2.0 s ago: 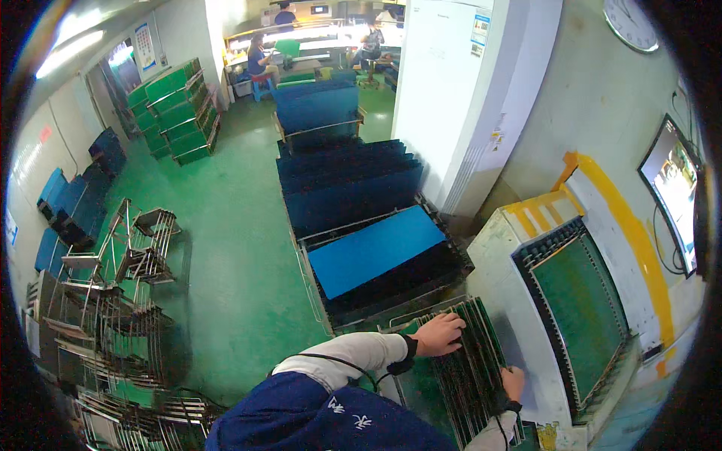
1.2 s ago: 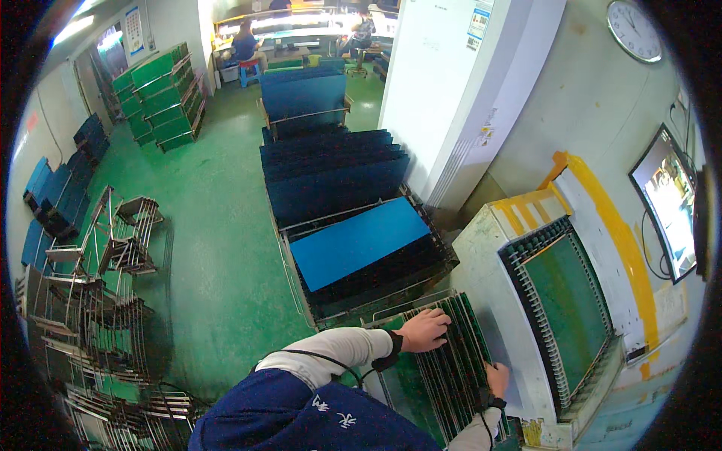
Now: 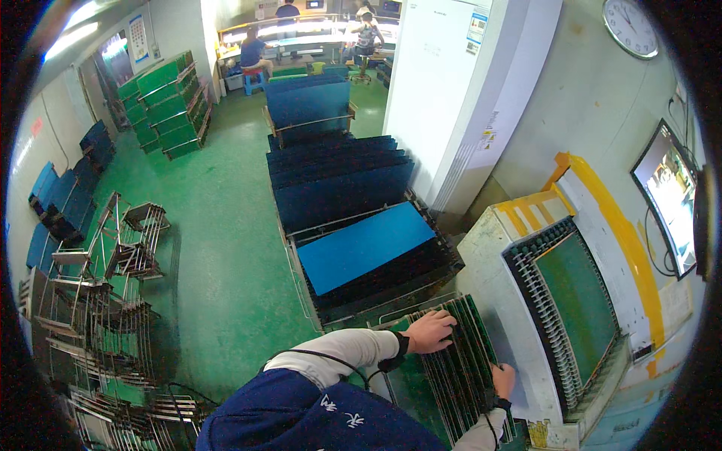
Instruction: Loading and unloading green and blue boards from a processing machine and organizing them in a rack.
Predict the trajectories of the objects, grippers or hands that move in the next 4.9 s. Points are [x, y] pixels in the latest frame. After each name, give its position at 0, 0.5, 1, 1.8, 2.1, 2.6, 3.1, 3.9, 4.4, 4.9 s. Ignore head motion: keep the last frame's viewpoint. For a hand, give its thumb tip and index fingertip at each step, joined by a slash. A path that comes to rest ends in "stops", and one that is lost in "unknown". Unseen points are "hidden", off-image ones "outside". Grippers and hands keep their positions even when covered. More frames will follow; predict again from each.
large green circuit board: [487, 344] [487, 344] [487, 344] [487, 344] [487, 344] [487, 344] [490, 347] [523, 354] [604, 320] [550, 342]
right hand: [492, 367]/[498, 370] [494, 364]/[500, 372] [494, 364]/[501, 373] [496, 365]/[502, 371] [497, 366]/[503, 372] [494, 367]/[500, 370] [496, 367]/[499, 372] [552, 374]/[559, 380] [579, 393]/[581, 388] [524, 381]/[519, 383]

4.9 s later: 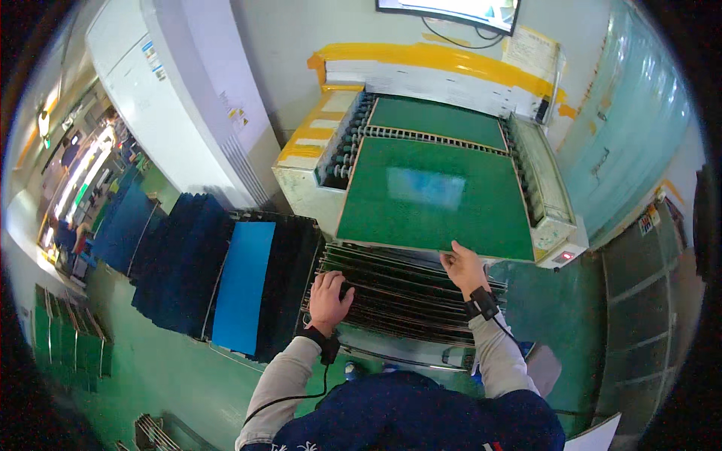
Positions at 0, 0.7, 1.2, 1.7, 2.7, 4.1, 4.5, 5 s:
large green circuit board: [435, 195] [439, 184] [439, 179] [444, 177] [430, 150] stops
right hand: [454, 241]/[453, 245] [445, 225]/[442, 230] [442, 221]/[439, 225] [442, 218]/[439, 223] [402, 267]/[415, 269] [408, 266]/[421, 264] [412, 263]/[424, 261] [422, 255]/[431, 253]

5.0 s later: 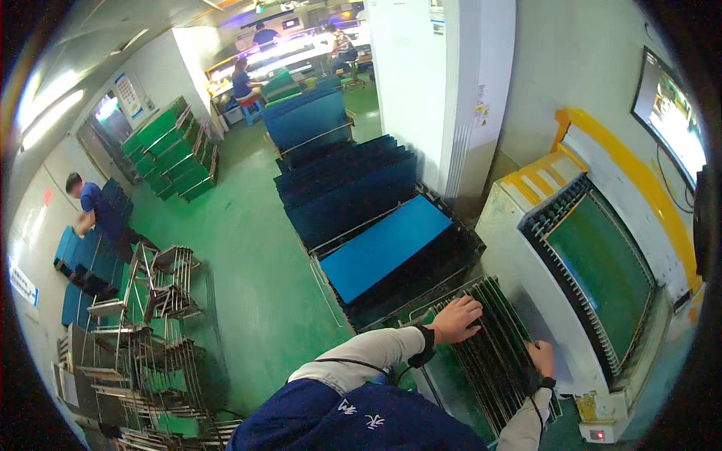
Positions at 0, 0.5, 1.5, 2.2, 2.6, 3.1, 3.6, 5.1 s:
large green circuit board: [520, 333] [521, 331] [630, 278] [558, 318] [562, 322] [566, 322] [571, 321] [581, 309]
right hand: [529, 343]/[534, 348] [530, 348]/[533, 348] [616, 377]/[629, 365] [532, 379]/[528, 378] [525, 376]/[521, 376] [529, 372]/[525, 371] [534, 369]/[530, 369] [550, 354]/[547, 355]

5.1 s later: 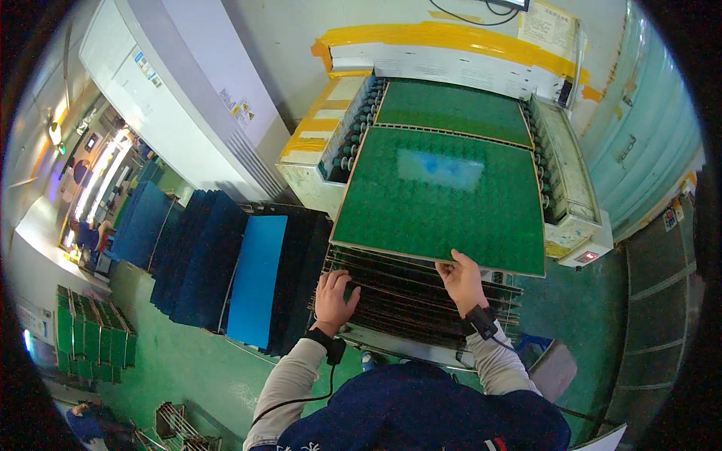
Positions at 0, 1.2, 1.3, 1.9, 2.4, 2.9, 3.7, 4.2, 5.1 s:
large green circuit board: [443, 194] [444, 181] [446, 182] [434, 179] [432, 170] [437, 158] [453, 138] stops
bright blue rectangular board: [256, 281] [256, 281] [256, 281] [261, 277] [269, 281] [263, 283] [253, 282] [261, 236] [447, 246]
left hand: [357, 289]/[350, 278] [340, 294]/[333, 282] [317, 300]/[307, 288] [260, 340]/[262, 346] [264, 337]/[262, 343] [262, 342]/[256, 343] [234, 341]/[236, 336] [228, 338]/[229, 324] [319, 263]/[328, 260]
right hand: [456, 250]/[454, 253] [459, 233]/[456, 236] [464, 232]/[461, 235] [467, 225]/[458, 228] [467, 238]/[461, 234] [464, 216]/[460, 219] [440, 219]/[432, 220] [357, 267]/[348, 257] [472, 287]/[467, 292]

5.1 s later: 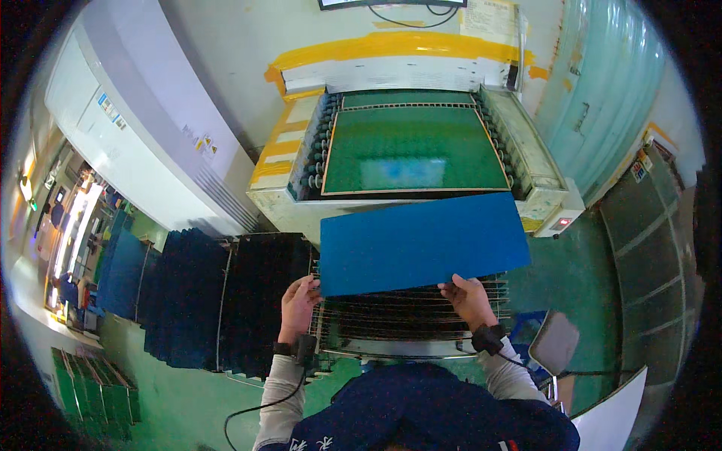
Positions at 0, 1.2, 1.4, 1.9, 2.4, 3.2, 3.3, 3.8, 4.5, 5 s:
bright blue rectangular board: [423, 242] [421, 213] [422, 210] [423, 206] [422, 199] [420, 190] [419, 189] [417, 182] [415, 175] [401, 163]
left hand: [304, 282]/[312, 278] [329, 298]/[316, 287] stops
right hand: [456, 275]/[452, 281] [448, 243]/[446, 251] [448, 241]/[446, 248] [447, 236]/[444, 241] [445, 230]/[442, 237] [442, 220]/[440, 225] [442, 218]/[439, 223] [438, 211]/[433, 217] [438, 205]/[432, 214] [440, 201]/[430, 211]

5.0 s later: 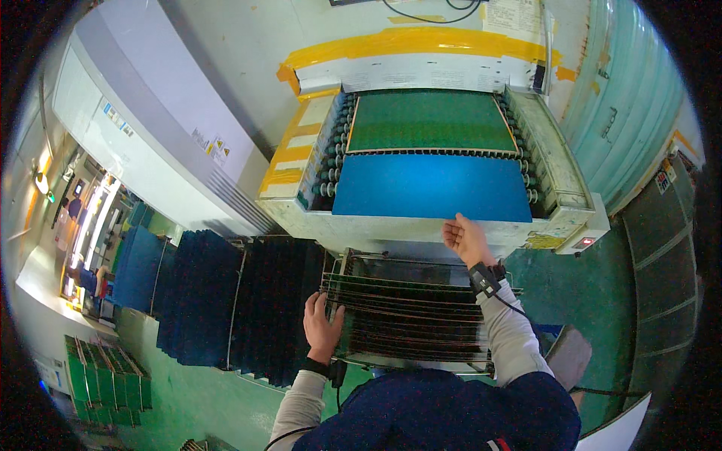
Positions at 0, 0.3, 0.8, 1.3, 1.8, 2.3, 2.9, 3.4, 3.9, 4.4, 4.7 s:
left hand: [340, 308]/[324, 295] [341, 308]/[324, 295] [343, 307]/[324, 293] [344, 306]/[327, 293] [346, 306]/[327, 291] [348, 307]/[330, 292] [350, 305]/[331, 288] [348, 306]/[329, 292] [350, 303]/[332, 284] [354, 299]/[338, 280] [357, 302]/[336, 282]
right hand: [458, 213]/[448, 223] [456, 216]/[446, 225] [412, 285]/[424, 281] [414, 273]/[431, 277] [417, 274]/[434, 273] [423, 269]/[437, 267] [423, 271]/[437, 267] [422, 273]/[432, 268] [422, 277]/[433, 269] [431, 261]/[440, 258] [435, 261]/[443, 256]

